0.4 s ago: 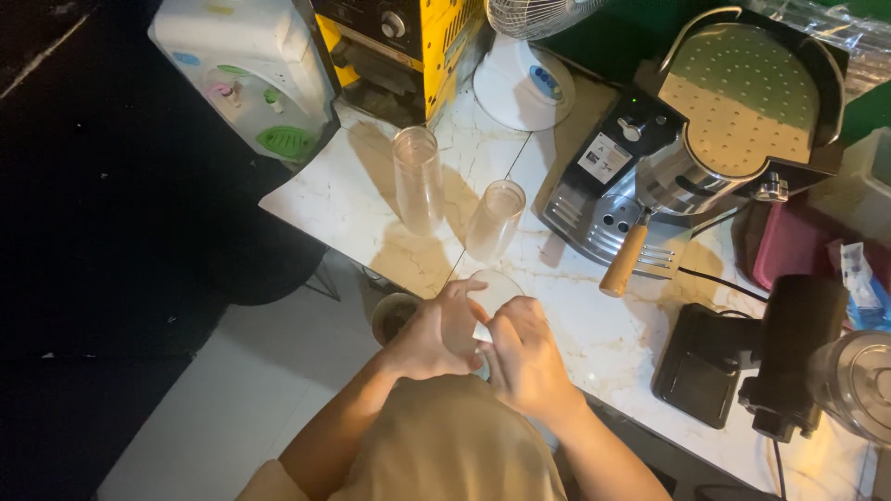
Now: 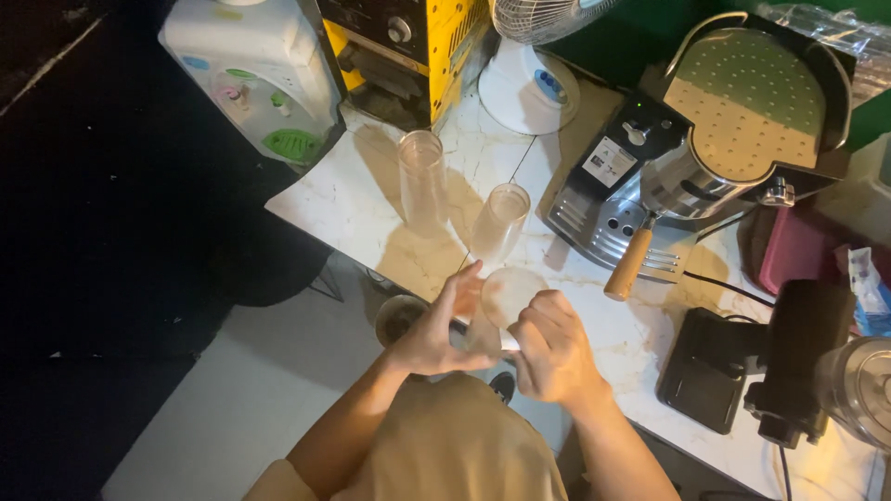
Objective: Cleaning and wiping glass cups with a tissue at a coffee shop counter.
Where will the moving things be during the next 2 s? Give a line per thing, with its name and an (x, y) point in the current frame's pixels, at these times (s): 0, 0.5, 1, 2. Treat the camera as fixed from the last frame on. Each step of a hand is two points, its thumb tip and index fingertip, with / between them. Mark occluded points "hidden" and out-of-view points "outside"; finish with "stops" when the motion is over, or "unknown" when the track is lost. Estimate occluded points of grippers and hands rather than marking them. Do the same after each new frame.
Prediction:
clear drinking cup: (504, 309) (488, 326) (481, 326) (491, 339)
white tissue: (510, 340) (509, 365) (506, 362) (492, 378)
left hand: (486, 375)/(484, 272) (487, 383)/(513, 300) (478, 384)/(514, 300) (461, 397)/(510, 340)
right hand: (504, 341)/(511, 339) (506, 356)/(502, 357) (516, 371)/(503, 358) (493, 378)/(491, 367)

